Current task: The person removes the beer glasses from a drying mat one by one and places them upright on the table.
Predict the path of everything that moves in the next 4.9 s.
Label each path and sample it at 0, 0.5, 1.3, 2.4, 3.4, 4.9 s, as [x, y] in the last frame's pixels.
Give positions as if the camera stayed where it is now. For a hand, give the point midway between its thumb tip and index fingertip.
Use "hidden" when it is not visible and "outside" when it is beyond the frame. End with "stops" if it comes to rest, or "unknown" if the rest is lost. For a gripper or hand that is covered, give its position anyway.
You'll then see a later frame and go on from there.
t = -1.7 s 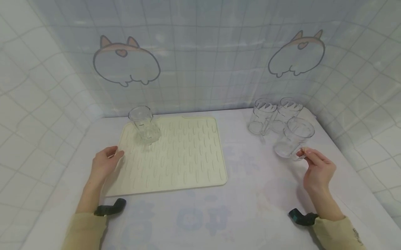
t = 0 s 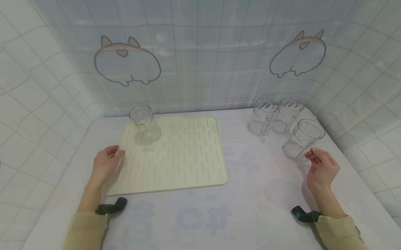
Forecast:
right hand: [313, 149] [313, 148] [309, 149] [227, 151] [187, 149] [153, 143]

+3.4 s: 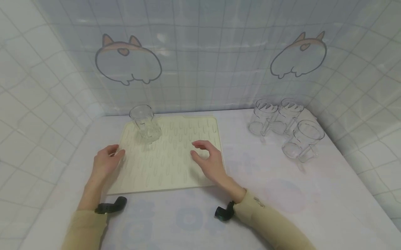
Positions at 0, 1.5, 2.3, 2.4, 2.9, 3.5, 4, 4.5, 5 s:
right hand: [187, 148] [153, 142] [143, 135] [141, 134] [136, 133] [136, 130] [138, 131] stops

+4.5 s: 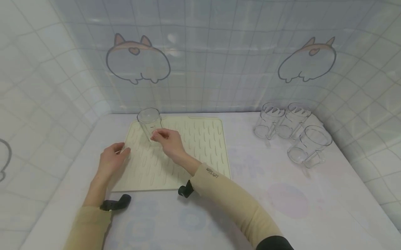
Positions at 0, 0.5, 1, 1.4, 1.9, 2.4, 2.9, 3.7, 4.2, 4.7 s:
clear glass beer mug: [152, 126] [152, 127] [154, 129] [155, 131] [159, 132] [162, 133] [167, 134] [181, 133] [191, 135] [199, 136]
right hand: [146, 134] [146, 135] [149, 139] [150, 141] [154, 143] [158, 145] [164, 146] [176, 145] [186, 146] [195, 147]

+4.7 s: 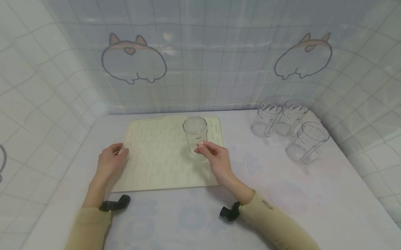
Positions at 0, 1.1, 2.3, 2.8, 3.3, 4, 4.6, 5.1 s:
clear glass beer mug: [196, 135] [212, 135] [212, 136] [213, 137] [211, 138] [210, 139] [208, 140] [207, 142]
left hand: [116, 146] [116, 146] [130, 142] [152, 142] [168, 147] [185, 144] [191, 140] [191, 139]
right hand: [192, 146] [207, 148] [205, 153] [205, 155] [204, 156] [202, 158] [201, 159] [198, 162]

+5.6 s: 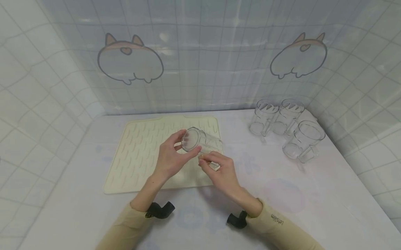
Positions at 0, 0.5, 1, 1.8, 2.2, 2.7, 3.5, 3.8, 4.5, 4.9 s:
clear glass beer mug: [202, 142] [202, 143] [201, 142] [197, 136] [194, 132] [192, 131] [197, 129] [200, 127] [202, 128] [203, 130]
left hand: [187, 140] [187, 140] [186, 140] [179, 135] [174, 133] [172, 131] [176, 134] [178, 135] [181, 139] [184, 142]
right hand: [193, 163] [193, 163] [192, 162] [204, 150] [208, 146] [207, 145] [211, 144] [213, 141] stops

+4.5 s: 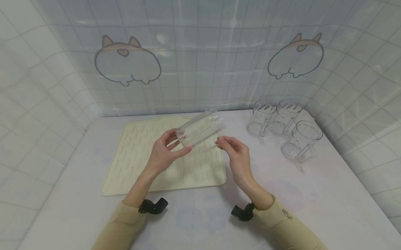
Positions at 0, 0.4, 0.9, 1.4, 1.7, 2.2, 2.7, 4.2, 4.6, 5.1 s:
clear glass beer mug: [200, 129] [202, 131] [202, 134] [200, 134] [200, 135] [199, 136] [197, 137] [209, 140] [221, 139] [237, 138]
left hand: [180, 140] [182, 144] [184, 146] [185, 147] [186, 149] [186, 151] [185, 152] [140, 147] [118, 146] [103, 146]
right hand: [214, 140] [214, 141] [212, 141] [208, 142] [206, 144] [203, 146] [201, 148] [214, 151] [226, 150] [242, 148]

